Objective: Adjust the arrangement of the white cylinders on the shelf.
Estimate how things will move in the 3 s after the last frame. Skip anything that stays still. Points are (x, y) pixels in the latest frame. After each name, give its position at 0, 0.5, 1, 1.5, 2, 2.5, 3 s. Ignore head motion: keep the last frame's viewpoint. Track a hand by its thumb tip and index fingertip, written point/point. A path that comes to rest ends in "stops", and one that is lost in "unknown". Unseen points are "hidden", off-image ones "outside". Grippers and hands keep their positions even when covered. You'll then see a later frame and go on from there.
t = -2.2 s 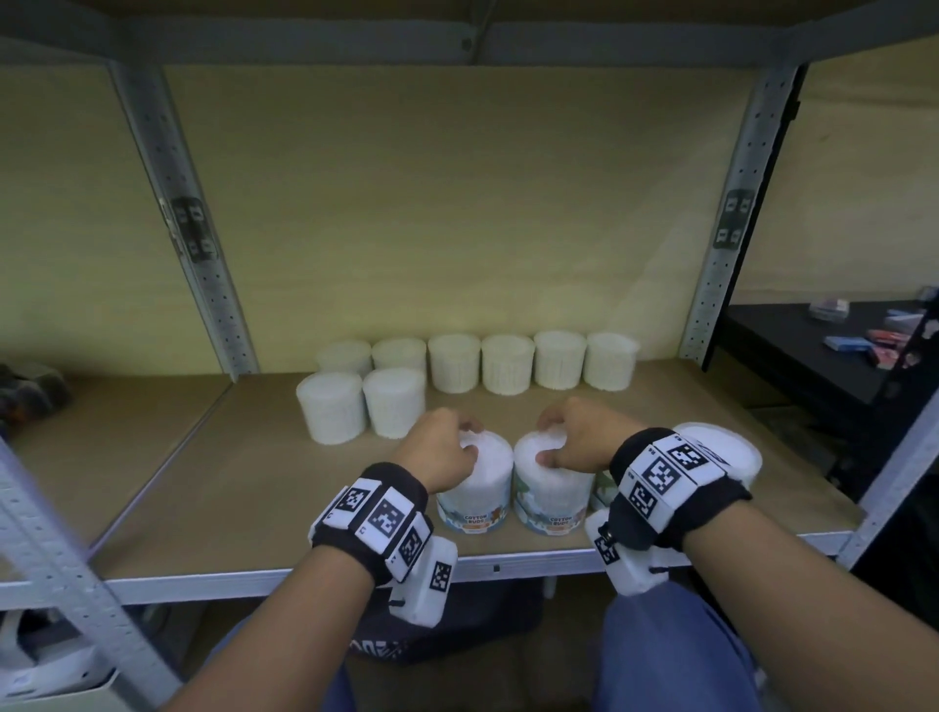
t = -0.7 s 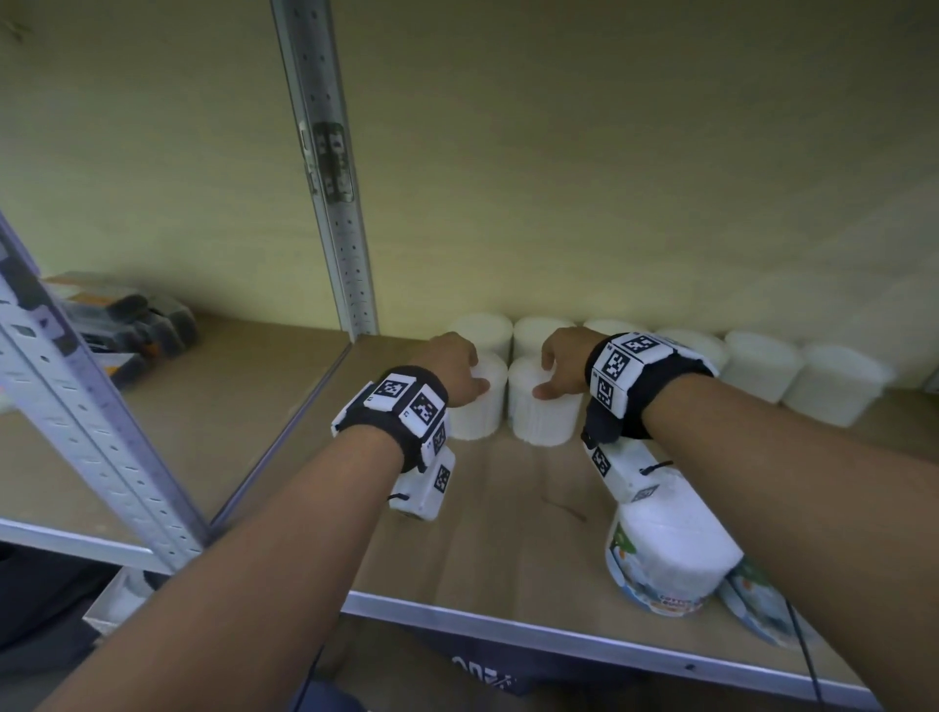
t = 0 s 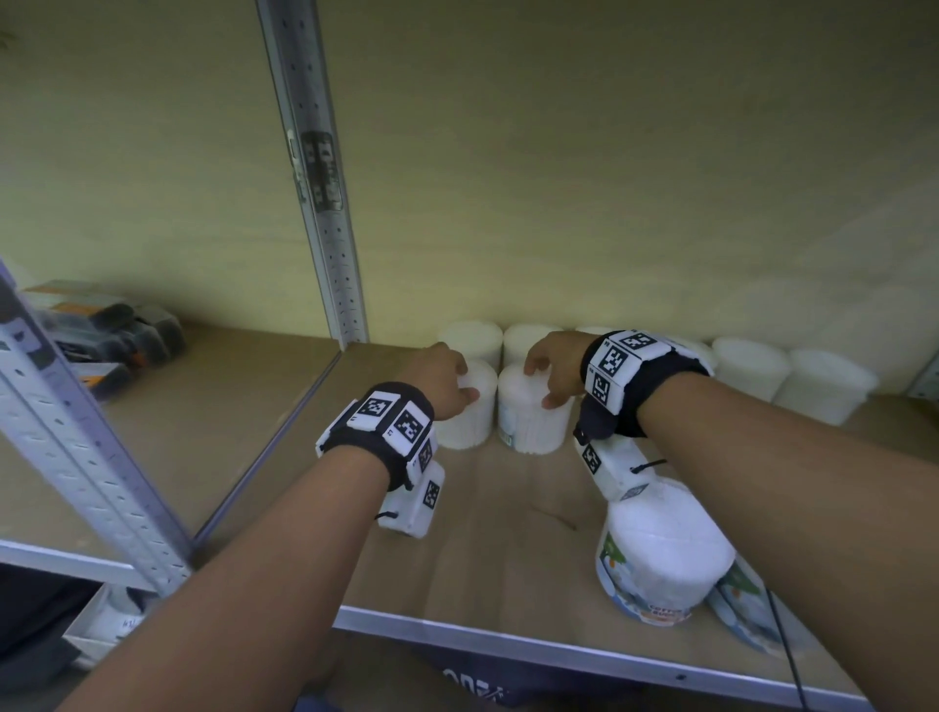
left hand: (476, 387)/(460, 363) (476, 386)/(460, 362) (476, 387)/(461, 364) (476, 386)/(462, 363) (476, 388)/(462, 364) (476, 388)/(462, 364) (457, 395)/(468, 368)
right hand: (537, 396)/(531, 365) (529, 399)/(537, 364) (518, 380)/(542, 360) (551, 398)/(536, 369) (520, 390)/(543, 363) (539, 395)/(535, 365) (526, 417)/(525, 378)

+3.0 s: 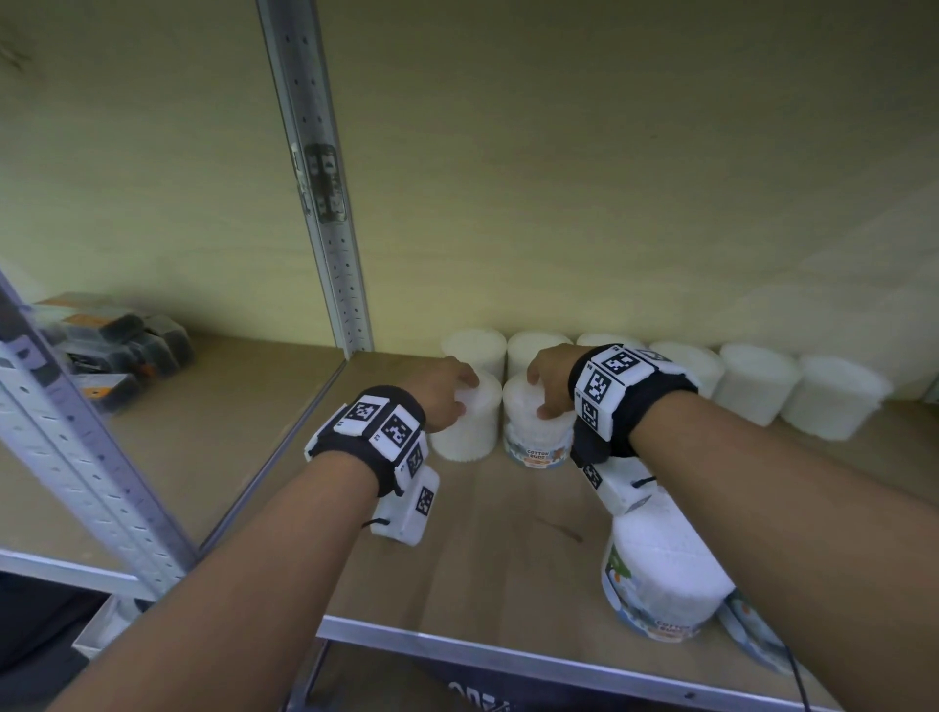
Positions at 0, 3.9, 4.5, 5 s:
white cylindrical tub with label: (467, 420) (469, 413) (460, 434) (443, 499)
white cylindrical tub with label: (537, 424) hidden hidden (521, 506)
left hand: (460, 405)/(471, 377) (469, 389)/(485, 368) (468, 406)/(480, 379) (447, 478)/(465, 445)

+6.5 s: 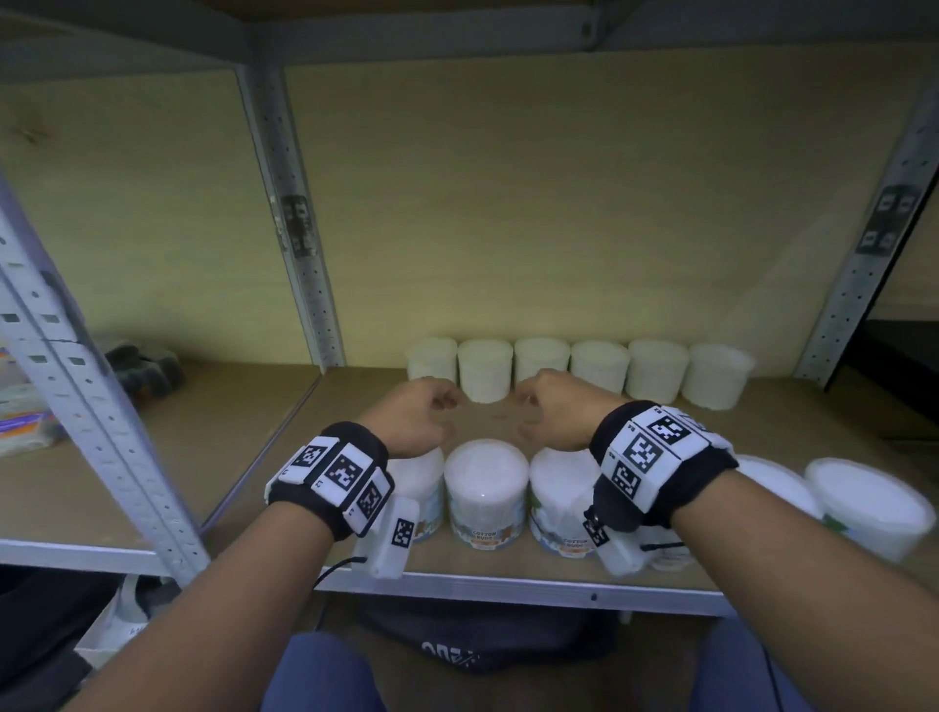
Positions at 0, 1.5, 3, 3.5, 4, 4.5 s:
left hand: (454, 429)/(466, 399) (682, 356)/(665, 345) stops
right hand: (516, 425)/(515, 397) (717, 358)/(732, 353) (742, 352)/(715, 339) (718, 359)/(720, 343) (707, 354)/(730, 350) (723, 361)/(711, 342)

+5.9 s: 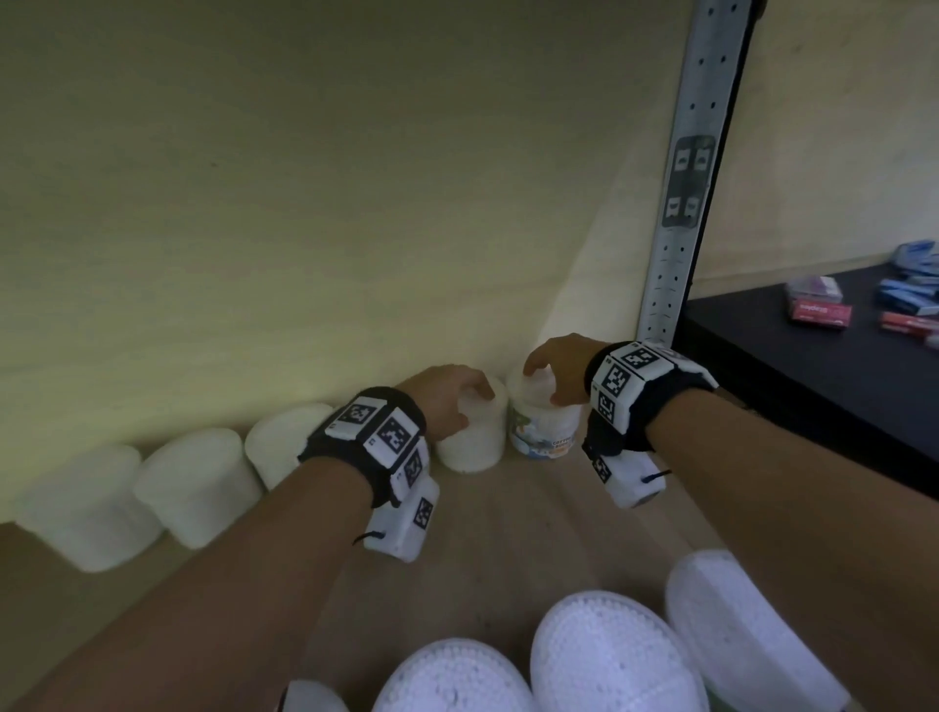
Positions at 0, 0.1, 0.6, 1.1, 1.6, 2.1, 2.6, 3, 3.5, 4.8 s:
white cylindrical tub with label: (472, 427) (472, 429) (476, 429) (474, 430) (476, 428) (473, 423) (474, 427) (490, 463) (535, 536) (533, 563)
white cylindrical tub with label: (544, 417) (543, 416) (543, 417) (543, 417) (543, 417) (543, 417) (545, 419) (570, 450) (628, 516) (650, 561)
left hand: (460, 417)/(487, 394) (444, 415)/(488, 399) (499, 396)/(467, 376) (467, 406)/(488, 377) (494, 398)/(469, 374) (472, 390)/(479, 363) (492, 408)/(474, 377) (513, 447)/(492, 409) (566, 520)/(538, 463) (326, 442)/(318, 402)
right hand: (550, 395)/(527, 365) (548, 397)/(526, 367) (549, 384)/(530, 361) (549, 384)/(530, 359) (549, 381)/(530, 360) (548, 378)/(533, 362) (551, 390)/(531, 362) (577, 428)/(554, 392) (639, 467)/(612, 435) (448, 428)/(446, 407)

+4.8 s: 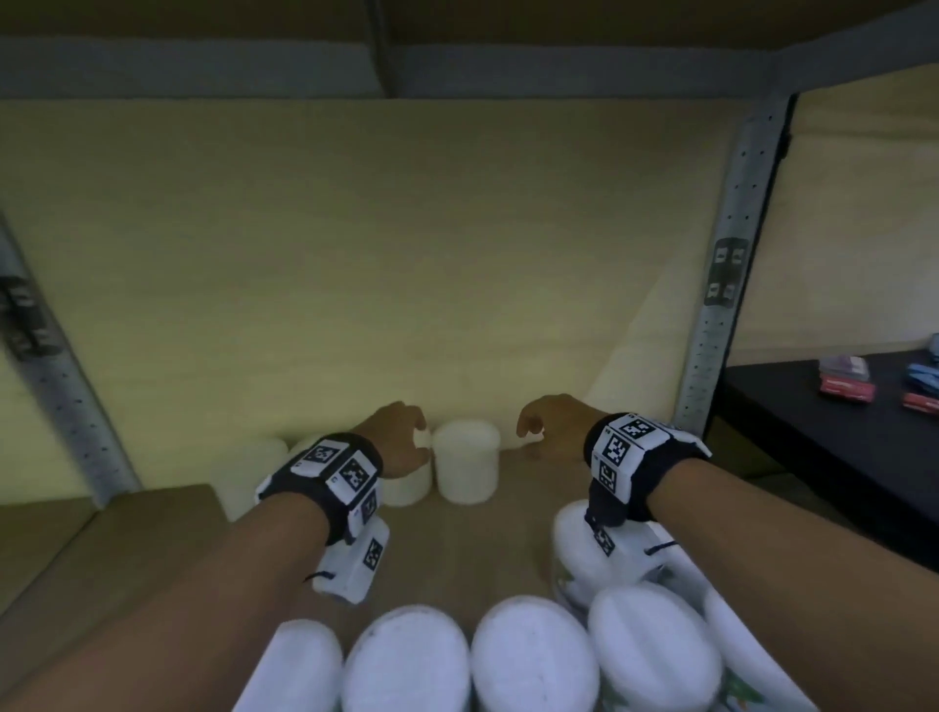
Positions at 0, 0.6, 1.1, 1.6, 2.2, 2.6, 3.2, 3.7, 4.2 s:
left hand: (432, 448)/(423, 419) (404, 444)/(390, 423) stops
right hand: (523, 448)/(520, 433) (457, 452)/(463, 422) (475, 434)/(451, 427) (447, 448)/(470, 427) (449, 442)/(468, 423) (460, 444)/(458, 422) (447, 442)/(465, 424) (469, 447)/(453, 424) (465, 441)/(453, 417)

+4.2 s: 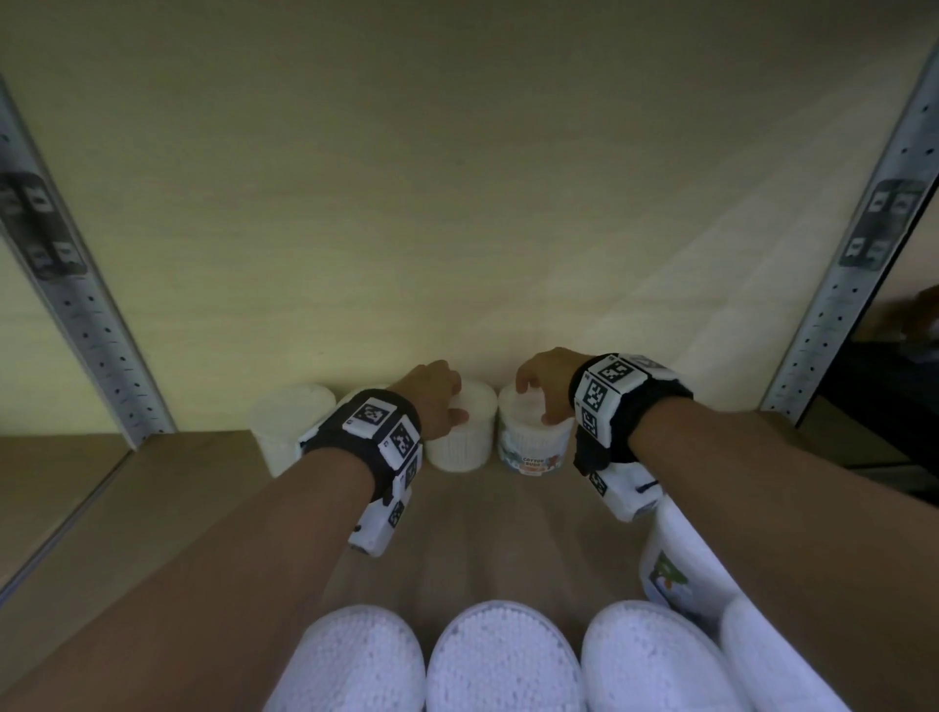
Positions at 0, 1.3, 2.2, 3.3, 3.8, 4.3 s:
white cylindrical tub with label: (461, 430) (462, 434) (464, 432) (463, 433) (483, 494) (511, 548)
white cylindrical tub with label: (533, 432) (536, 433) (536, 433) (536, 434) (557, 484) (586, 554)
left hand: (466, 408)/(454, 383) (463, 411)/(484, 386) (471, 403)/(477, 381) (466, 418)/(476, 388) (487, 479)/(499, 434) (502, 563)/(508, 496)

